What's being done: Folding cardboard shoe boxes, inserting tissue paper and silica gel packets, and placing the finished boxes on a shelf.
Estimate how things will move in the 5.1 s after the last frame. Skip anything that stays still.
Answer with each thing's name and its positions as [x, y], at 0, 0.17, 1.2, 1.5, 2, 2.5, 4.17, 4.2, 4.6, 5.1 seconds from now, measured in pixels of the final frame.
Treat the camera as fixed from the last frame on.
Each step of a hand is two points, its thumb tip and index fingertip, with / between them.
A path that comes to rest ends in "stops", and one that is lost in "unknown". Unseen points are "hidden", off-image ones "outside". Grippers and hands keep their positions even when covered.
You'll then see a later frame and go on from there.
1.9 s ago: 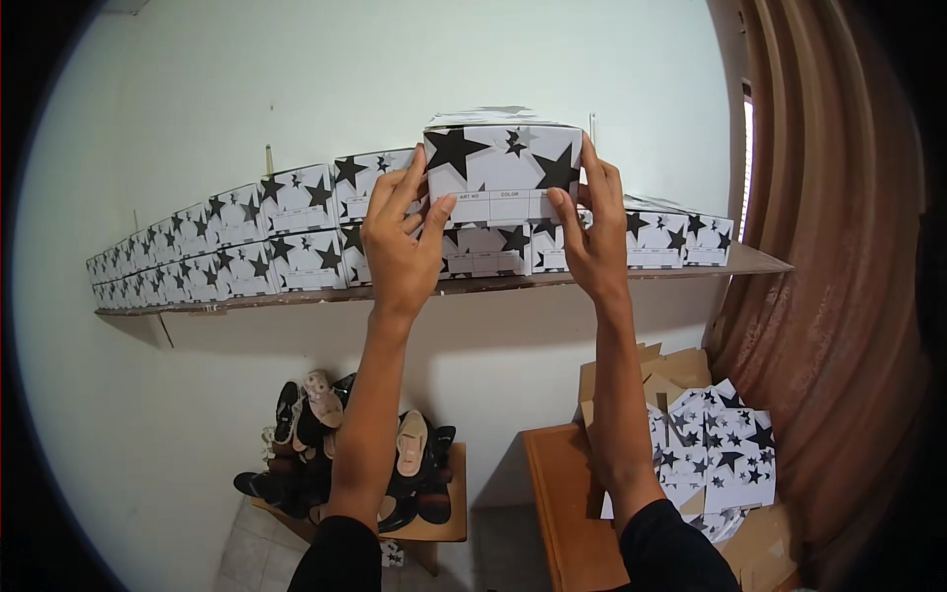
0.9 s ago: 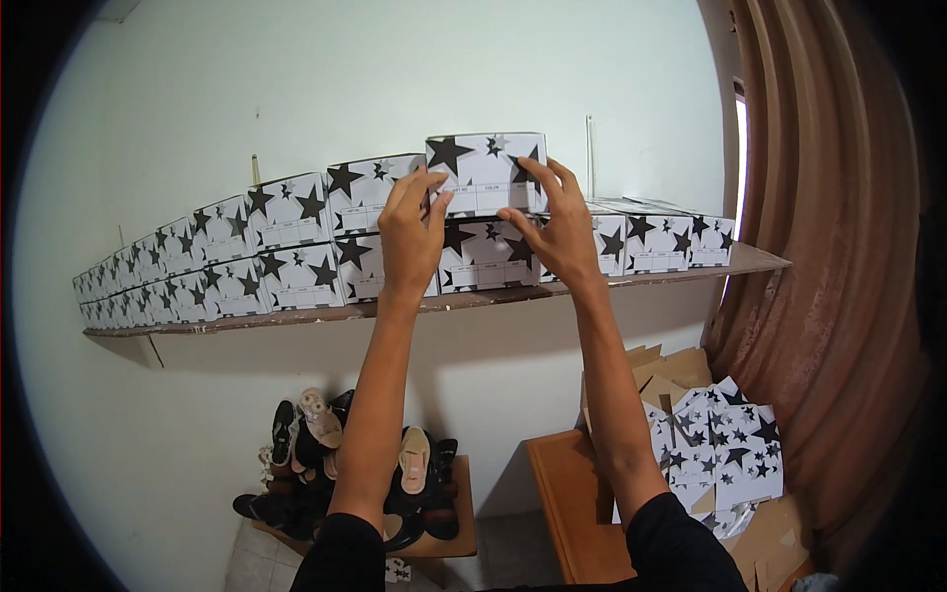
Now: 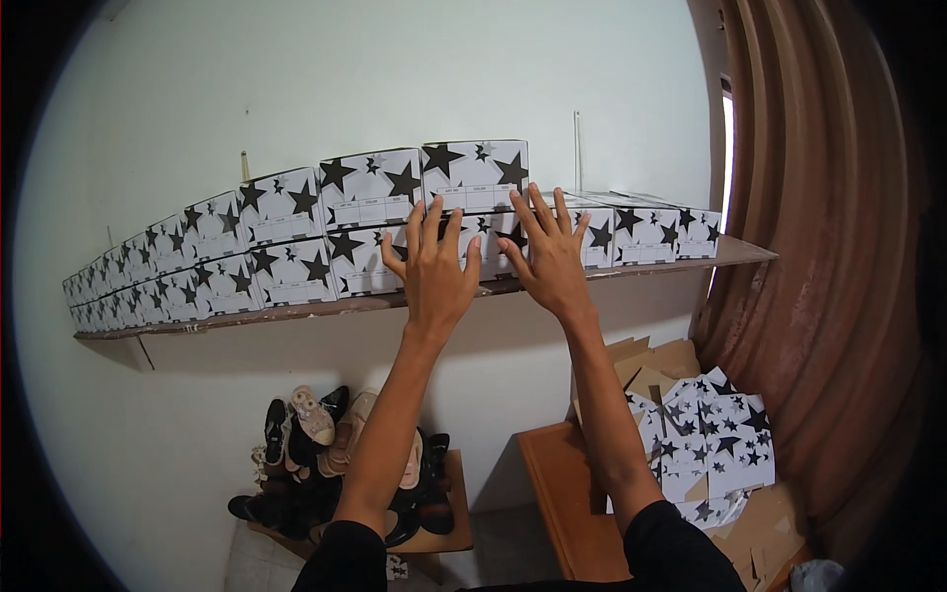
foldable star-patterned cardboard shoe box: [734, 437] [734, 437] [734, 437] [734, 437] [748, 440] [758, 428] outside hidden hidden hidden
left hand: [471, 244]/[456, 217] [484, 291]/[474, 259] [649, 514]/[650, 501] [661, 508]/[664, 494] [699, 493]/[704, 485] [713, 488]/[735, 468] outside/[726, 588] outside unknown
right hand: [504, 242]/[517, 198] [527, 280]/[551, 227] [676, 537]/[697, 527] [683, 522]/[700, 515] [705, 506]/[718, 506] [732, 486]/[735, 485] unknown

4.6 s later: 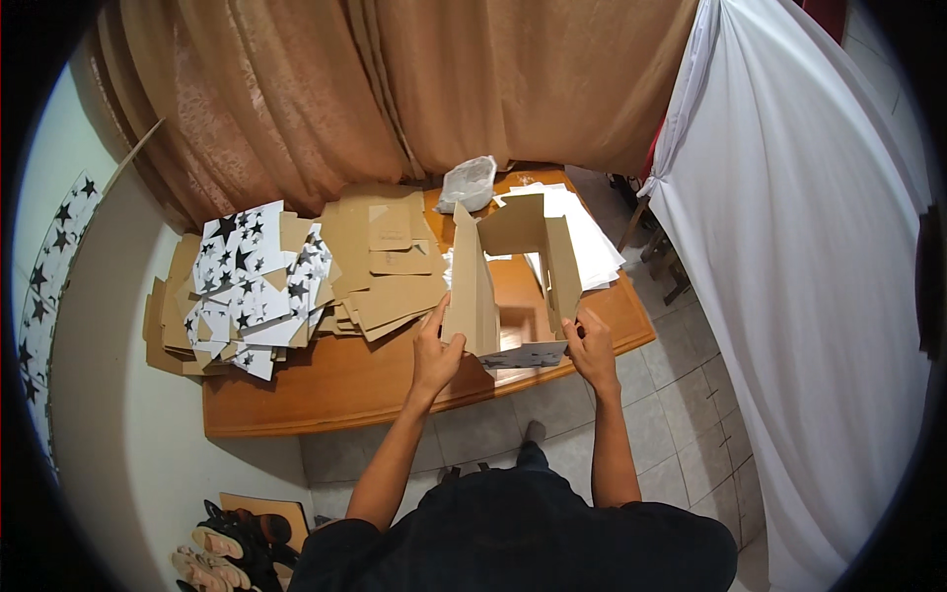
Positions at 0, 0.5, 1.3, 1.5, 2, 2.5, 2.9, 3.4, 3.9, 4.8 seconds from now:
foldable star-patterned cardboard shoe box: [512, 289] [527, 292] [488, 306] [489, 304] [497, 297] [513, 287] [510, 299] [500, 303] [494, 310] [492, 314]
left hand: [457, 338]/[449, 299] [485, 342]/[472, 308] [486, 365]/[462, 333] [489, 364]/[463, 329] [499, 348]/[468, 316] [468, 319]/[472, 283] [461, 308]/[485, 278] [479, 330]/[474, 301] [489, 335]/[478, 310] [504, 308]/[483, 295]
right hand: [566, 323]/[564, 317] [561, 330]/[564, 306] [521, 350]/[508, 308] [530, 346]/[519, 306] [521, 344]/[525, 298] [534, 298]/[538, 285] [545, 295]/[559, 257] [531, 298]/[548, 262] [532, 305]/[535, 289] [537, 311]/[518, 294]

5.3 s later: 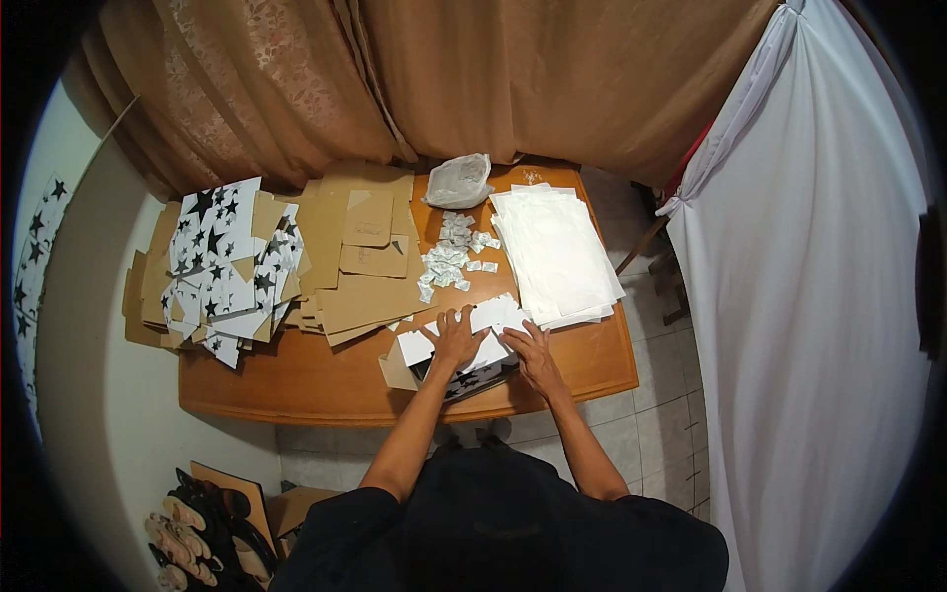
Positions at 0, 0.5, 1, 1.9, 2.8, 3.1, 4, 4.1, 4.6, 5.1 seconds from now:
foldable star-patterned cardboard shoe box: [463, 348] [462, 349] [462, 355] [463, 354] [469, 352] [470, 354] [475, 359] [475, 358] [470, 355] [450, 292]
left hand: [488, 332]/[469, 311] [484, 334]/[467, 312] [486, 339]/[473, 318] [443, 390]/[433, 350] [443, 385]/[435, 365] [443, 388]/[438, 366] [448, 390]/[443, 367] [451, 391]/[445, 368] [441, 365]/[435, 345] [409, 344]/[417, 338]
right hand: [525, 358]/[502, 337] [510, 357]/[492, 338] [493, 374]/[497, 336] [498, 377]/[505, 339] [445, 356]/[438, 351] [446, 355]/[442, 353] [457, 352]/[452, 349] [458, 354]/[453, 351] [538, 332]/[550, 322] [451, 372]/[469, 360]

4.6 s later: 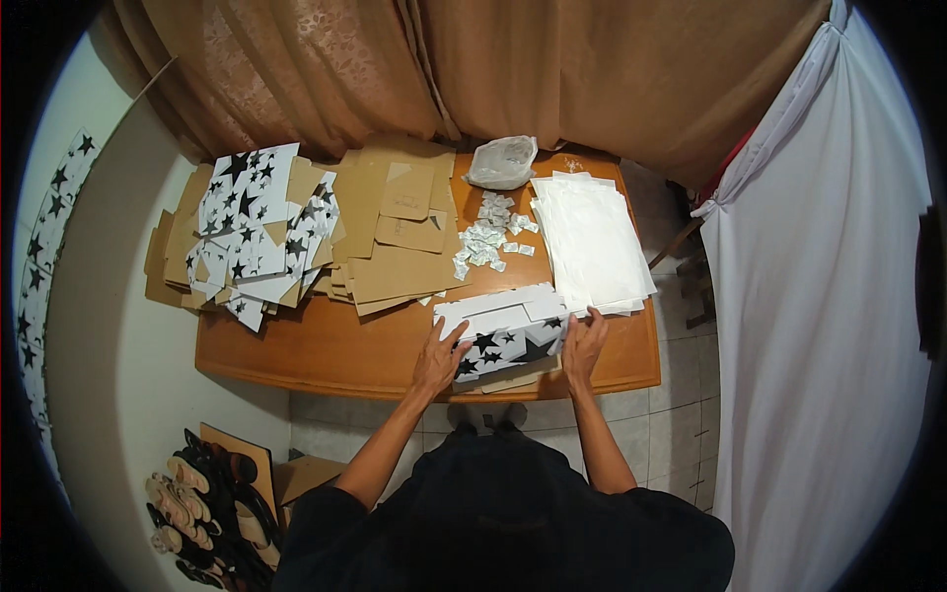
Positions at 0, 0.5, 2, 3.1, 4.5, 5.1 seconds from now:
foldable star-patterned cardboard shoe box: [500, 336] [484, 272] [486, 299] [483, 336] [485, 337] [495, 301]
left hand: [471, 344]/[465, 323] [440, 320]/[447, 315] [439, 323]/[411, 286] [444, 324]/[435, 308] [415, 310]/[399, 315] [423, 309]/[415, 296]
right hand: [569, 319]/[582, 310] [480, 352]/[497, 342] [558, 334]/[561, 287] [519, 336]/[534, 308] [517, 343]/[551, 299] [555, 309]/[585, 276]

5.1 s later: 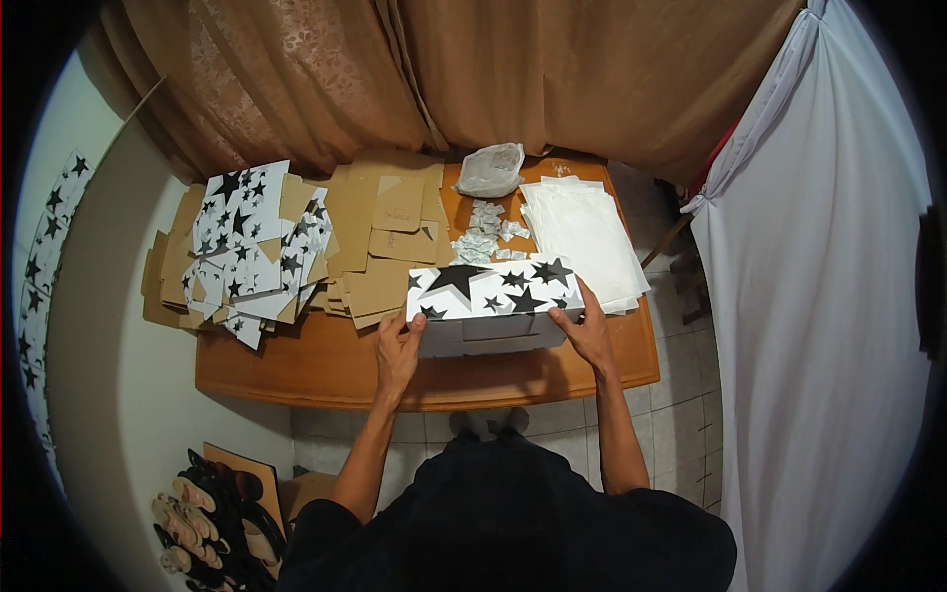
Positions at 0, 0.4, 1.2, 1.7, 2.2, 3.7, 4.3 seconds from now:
foldable star-patterned cardboard shoe box: [491, 306] [490, 288] [482, 327] [477, 325] [480, 320] [483, 259] [483, 259]
left hand: [420, 318]/[412, 306] [432, 338]/[410, 307] [440, 372]/[420, 356] [439, 371]/[427, 351] [444, 369]/[427, 349] [570, 281]/[558, 277] [572, 280]/[561, 280]
right hand: [550, 312]/[579, 277] [538, 333]/[574, 281] [529, 376]/[548, 339] [521, 362]/[547, 327] [524, 355]/[548, 323] [617, 277]/[630, 262] [629, 263]/[630, 257]

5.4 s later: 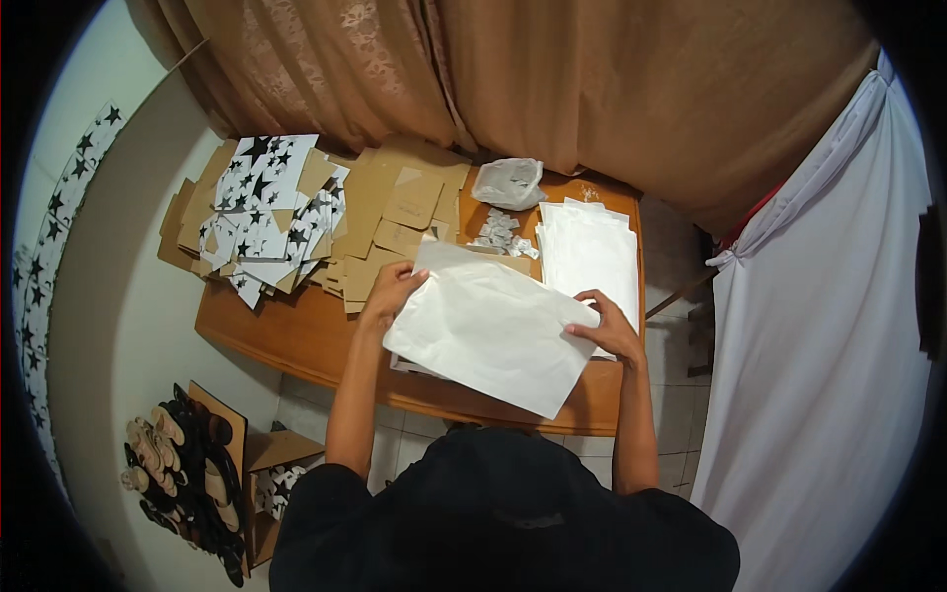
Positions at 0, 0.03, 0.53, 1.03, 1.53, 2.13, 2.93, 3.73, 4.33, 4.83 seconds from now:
foldable star-patterned cardboard shoe box: [496, 259] [496, 259] [496, 259] [496, 259] [496, 259] [496, 259] [496, 259] [496, 259] [472, 324] [409, 317]
white tissue paper sheet: [488, 329] [486, 328] [467, 341] [461, 336] [461, 339] [465, 356] [466, 357] [472, 358] [460, 351] [460, 351]
left hand: [430, 274]/[430, 276] [422, 277]/[424, 280] [405, 314]/[399, 319] [399, 305]/[392, 303] [433, 353]/[441, 322] [442, 372]/[452, 336] [434, 364]/[447, 340] [441, 366]/[454, 338] [405, 340]/[402, 335] [350, 347]/[347, 343]
right hand: [569, 328]/[577, 304] [561, 335]/[573, 305] [537, 333]/[554, 321] [530, 329]/[552, 314] [474, 357]/[484, 329] [489, 360]/[492, 338] [489, 355]/[495, 338] [488, 364]/[503, 340] [527, 342]/[531, 337] [458, 335]/[465, 329]

